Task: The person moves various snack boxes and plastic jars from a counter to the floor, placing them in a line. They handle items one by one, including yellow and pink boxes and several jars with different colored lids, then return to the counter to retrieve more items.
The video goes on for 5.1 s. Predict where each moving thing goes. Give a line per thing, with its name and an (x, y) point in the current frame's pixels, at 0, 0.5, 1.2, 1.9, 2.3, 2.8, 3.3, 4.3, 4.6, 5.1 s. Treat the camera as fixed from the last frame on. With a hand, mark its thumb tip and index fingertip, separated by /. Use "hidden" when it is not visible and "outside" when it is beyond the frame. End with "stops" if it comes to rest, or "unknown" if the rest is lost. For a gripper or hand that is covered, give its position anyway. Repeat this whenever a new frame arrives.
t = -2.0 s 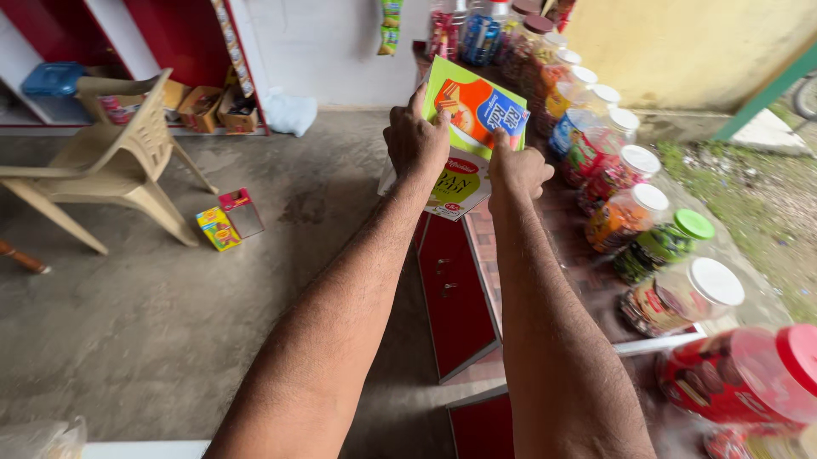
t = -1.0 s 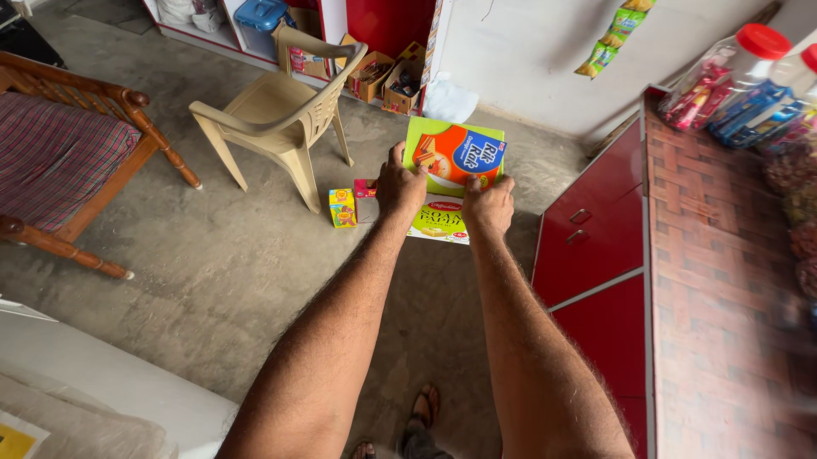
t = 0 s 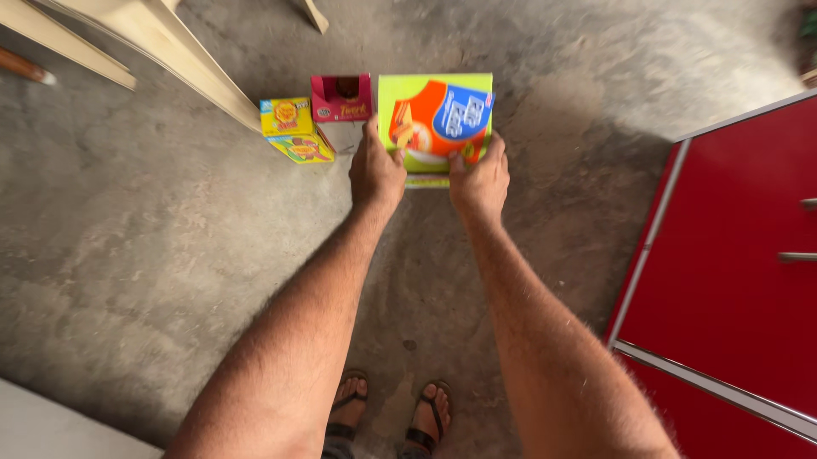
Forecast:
green and white Soan Papdi box: (434, 130) (438, 73) (451, 49) (441, 35) (439, 27) (435, 34) (443, 10) (453, 42) (447, 31) (439, 25)
left hand: (400, 153)/(374, 115) (410, 135)/(413, 112) (411, 124)/(414, 91) (425, 70)/(428, 38) (423, 82)/(427, 52) (427, 79)/(424, 62) (427, 60)/(439, 23) (437, 21)/outside (429, 59)/(449, 10) (414, 61)/(426, 6)
right hand: (454, 154)/(487, 132) (437, 124)/(451, 114) (433, 132)/(441, 97) (432, 84)/(444, 39) (431, 96)/(437, 47) (451, 71)/(452, 58) (454, 81)/(449, 52) (450, 96)/(449, 87) (464, 55)/(465, 24) (451, 74)/(448, 28)

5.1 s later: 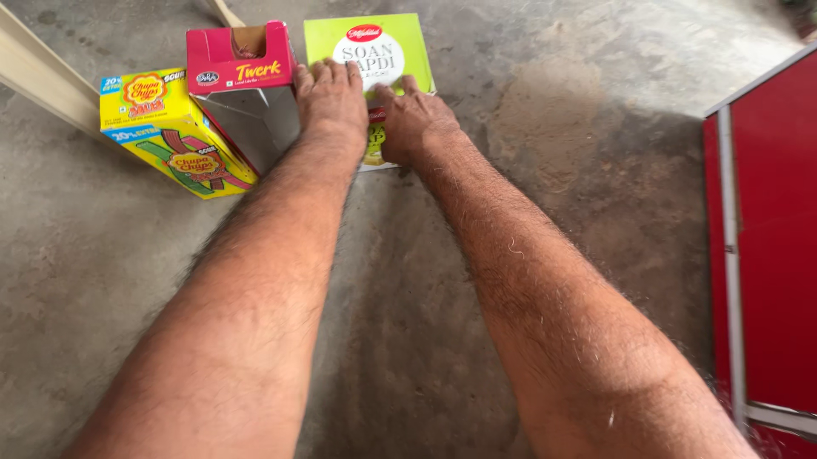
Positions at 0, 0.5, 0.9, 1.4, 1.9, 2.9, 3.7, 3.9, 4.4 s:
green and white Soan Papdi box: (370, 79) (370, 194) stops
left hand: (347, 128)/(348, 58) (388, 166)/(391, 59) outside unknown
right hand: (398, 142)/(382, 83) (472, 191)/(477, 78) unknown

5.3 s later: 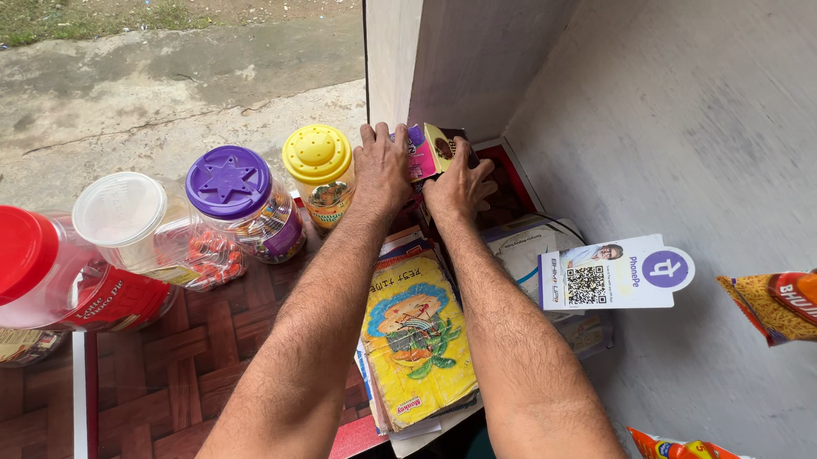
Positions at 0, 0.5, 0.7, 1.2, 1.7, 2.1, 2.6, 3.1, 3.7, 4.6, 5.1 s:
purple and pink Choco Blitz box: (416, 156) (421, 139) (408, 138) (183, 162) outside hidden hidden outside outside outside outside
brown and cream Choco Blitz box: (447, 150) (467, 130) (472, 110) (280, 71) outside hidden hidden outside outside outside outside
left hand: (397, 186)/(395, 129) (412, 184)/(394, 91) (407, 178)/(373, 71) (172, 236)/outside unknown
right hand: (435, 191)/(457, 141) (442, 179)/(472, 124) (437, 176)/(472, 115) (130, 221)/(216, 120) unknown

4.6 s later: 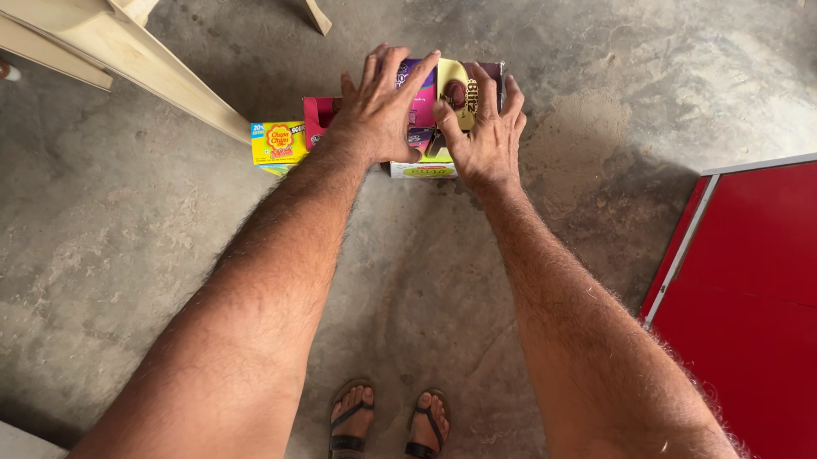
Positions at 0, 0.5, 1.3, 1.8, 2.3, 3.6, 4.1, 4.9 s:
purple and pink Choco Blitz box: (416, 105) (404, 205) (404, 205) (404, 205) (404, 205) (404, 205) hidden hidden
brown and cream Choco Blitz box: (467, 99) (432, 163) (432, 163) (432, 163) (432, 163) (432, 163) hidden hidden
left hand: (408, 165)/(432, 56) (420, 161)/(435, 55) (424, 142)/(434, 73) (417, 163)/(426, 95) (424, 225)/(421, 132) unknown
right hand: (435, 110)/(476, 65) (424, 113)/(465, 72) (439, 134)/(460, 68) (430, 159)/(460, 77) (443, 252)/(476, 159) unknown

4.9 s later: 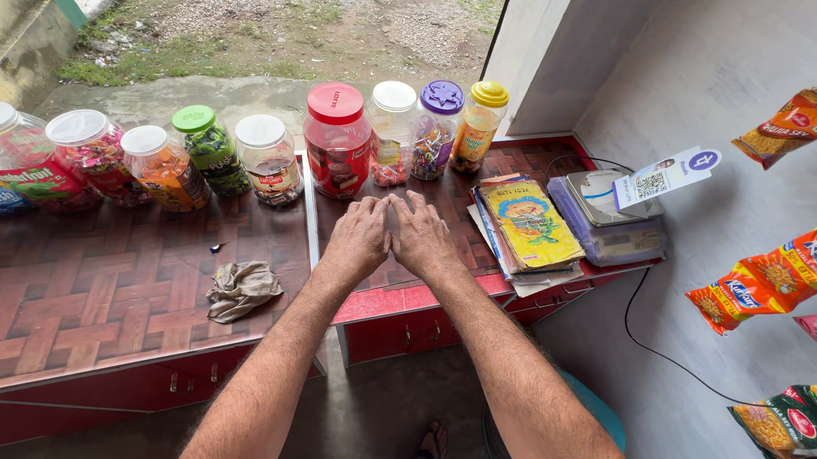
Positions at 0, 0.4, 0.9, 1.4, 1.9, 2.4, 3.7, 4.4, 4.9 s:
plastic jar with yellow lid: (477, 128) (477, 128) (477, 128) (477, 128) (477, 128) (477, 128) (463, 118) (462, 120) (464, 85)
left hand: (388, 237)/(384, 199) (449, 207)/(446, 173) (483, 165)/(480, 145) (463, 99)/(458, 76) (452, 108)/(448, 76) (451, 106)/(446, 77) (472, 96)/(473, 67) (471, 111)/(475, 70) (474, 71)/(467, 33)
right hand: (391, 240)/(394, 195) (454, 209)/(454, 168) (482, 169)/(485, 137) (468, 111)/(468, 78) (462, 113)/(458, 81) (463, 107)/(458, 80) (486, 107)/(482, 70) (474, 115)/(487, 73) (485, 67)/(511, 35)

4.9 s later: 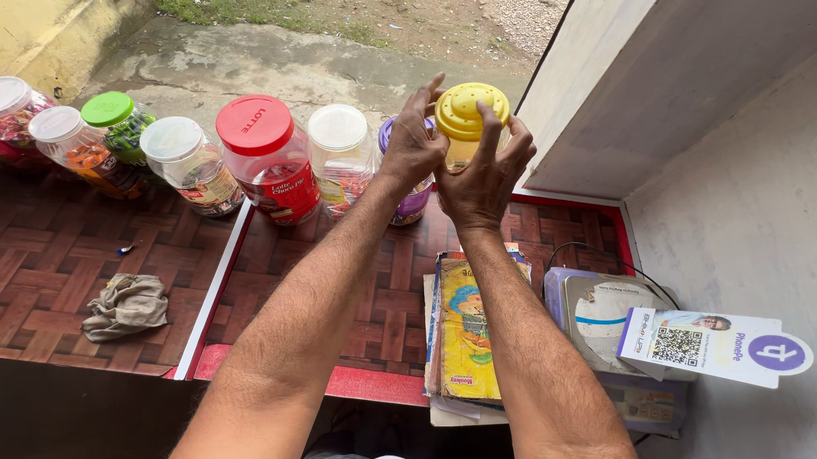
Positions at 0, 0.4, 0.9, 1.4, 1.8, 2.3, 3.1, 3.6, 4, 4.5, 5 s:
plastic jar with yellow lid: (467, 131) (376, 115) (26, 187) outside outside outside outside outside outside outside outside
left hand: (436, 136)/(438, 76) (331, 105)/(353, 78) outside outside outside outside outside outside outside outside outside
right hand: (438, 141)/(485, 103) (321, 129)/(365, 75) outside outside outside outside outside outside outside outside outside

